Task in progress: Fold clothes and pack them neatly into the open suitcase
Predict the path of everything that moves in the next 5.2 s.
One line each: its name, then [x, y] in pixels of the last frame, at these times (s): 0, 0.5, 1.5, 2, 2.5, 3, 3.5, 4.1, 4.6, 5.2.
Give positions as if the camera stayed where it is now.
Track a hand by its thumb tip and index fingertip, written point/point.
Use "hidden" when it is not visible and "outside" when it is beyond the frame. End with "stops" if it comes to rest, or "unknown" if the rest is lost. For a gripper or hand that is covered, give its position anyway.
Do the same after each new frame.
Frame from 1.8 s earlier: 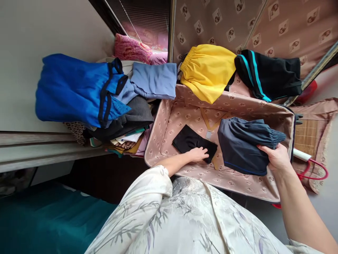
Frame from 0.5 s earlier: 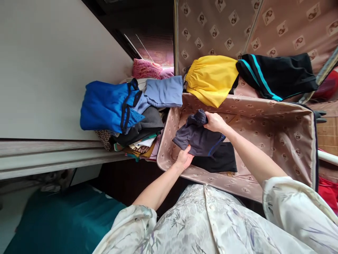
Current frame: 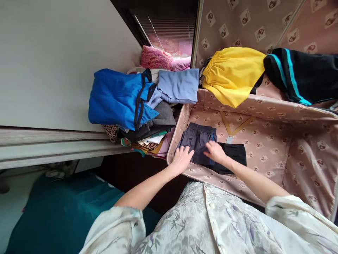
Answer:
slate shorts with blue stripe: [199, 144] [201, 144] [192, 147] stops
yellow shorts: [233, 75] [233, 75] [234, 73] [217, 131] [215, 131] [211, 119] [207, 118] stops
black and white zebra-print garment: hidden hidden hidden [229, 72] [229, 72] [229, 72] [229, 72] [229, 72] [228, 71] [232, 145]
left hand: [191, 160]/[194, 153] [188, 154]/[190, 155] [207, 151]/[206, 148] [206, 130]/[202, 129] [204, 131]/[203, 125] [200, 118]/[195, 107] [202, 122]/[202, 114] [209, 150]/[213, 141] [208, 154]/[211, 148] [219, 134]/[220, 131]
right hand: [205, 152]/[204, 147] [210, 165]/[206, 164] [236, 98]/[232, 93] [207, 149]/[203, 145] [224, 127]/[227, 124] [222, 120]/[227, 113] [216, 128]/[215, 121] [219, 120]/[216, 112] [236, 68]/[235, 64] [247, 139]/[252, 140]

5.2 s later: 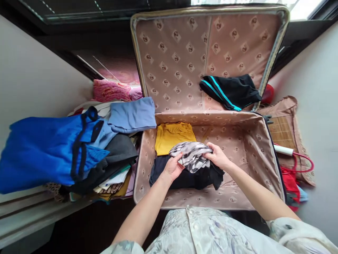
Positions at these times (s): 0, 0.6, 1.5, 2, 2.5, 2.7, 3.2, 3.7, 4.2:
black and white zebra-print garment: [196, 159] [219, 138] stops
black pants with turquoise stripes: [231, 91] [231, 91] [231, 91] [231, 89] [225, 155] [227, 166] [231, 175] [228, 173] [233, 177]
right hand: [204, 152]/[209, 151] [226, 155]/[226, 142] [232, 125]/[233, 117] [234, 96]/[235, 98] [242, 177]/[237, 178] [245, 183]/[240, 183] [251, 187]/[250, 189] [237, 173]/[236, 162] [236, 144]/[234, 137]

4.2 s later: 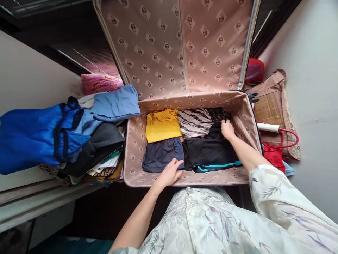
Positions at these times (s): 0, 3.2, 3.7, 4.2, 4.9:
royal blue shirt with dark trim: [41, 138] [140, 173] [168, 160] [183, 126] [184, 126]
left hand: [182, 172]/[185, 162] [65, 189]/[80, 165] [149, 171]/[158, 150] [160, 152]/[161, 145] [39, 150]/[23, 146]
right hand: [223, 126]/[222, 121] [147, 174]/[154, 157] [171, 166]/[175, 155] [198, 143]/[202, 132] [174, 153]/[175, 147]

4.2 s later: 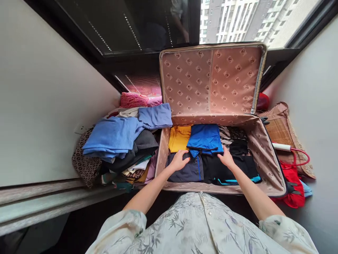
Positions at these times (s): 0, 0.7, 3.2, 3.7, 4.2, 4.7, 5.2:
royal blue shirt with dark trim: [205, 139] [213, 141] stops
light blue folded garment: [112, 135] [117, 134] [236, 141] stops
light blue folded garment: [155, 116] [155, 116] [155, 116] [175, 123] [196, 129] [245, 165] [246, 169]
left hand: [190, 158]/[190, 152] [104, 143]/[93, 139] [182, 158]/[179, 158] unknown
right hand: [219, 155]/[222, 146] [199, 162]/[198, 157] [236, 141]/[239, 135] [229, 166]/[227, 161] [274, 179]/[273, 173] [284, 184]/[281, 178] [275, 185]/[269, 178]

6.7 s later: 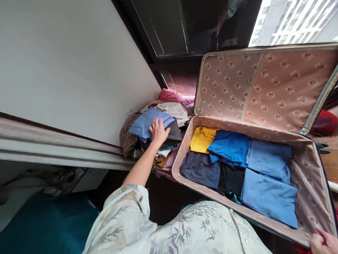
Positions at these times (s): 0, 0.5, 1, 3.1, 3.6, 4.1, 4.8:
light blue folded garment: [149, 123] [150, 123] [135, 96] [228, 178] [225, 174] [225, 179] [224, 175]
left hand: [171, 128]/[166, 120] [147, 123]/[150, 115] [120, 92]/[120, 83] [208, 164]/[206, 160] [207, 161]/[211, 160] [219, 178]/[216, 172] [212, 185]/[218, 167]

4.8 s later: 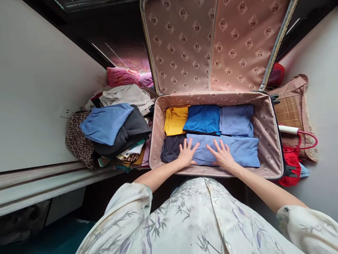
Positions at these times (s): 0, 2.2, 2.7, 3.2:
light blue elastic-waist shorts: [106, 123] [220, 145] [238, 122] [236, 123]
charcoal folded pants: [128, 132] [128, 132] [128, 132] [119, 128]
left hand: [194, 161]/[197, 144] [189, 165]/[197, 159] [178, 165]/[183, 158] [105, 140]/[98, 136]
right hand: [215, 161]/[208, 146] [226, 146]/[227, 141] [238, 134]/[240, 130] unknown

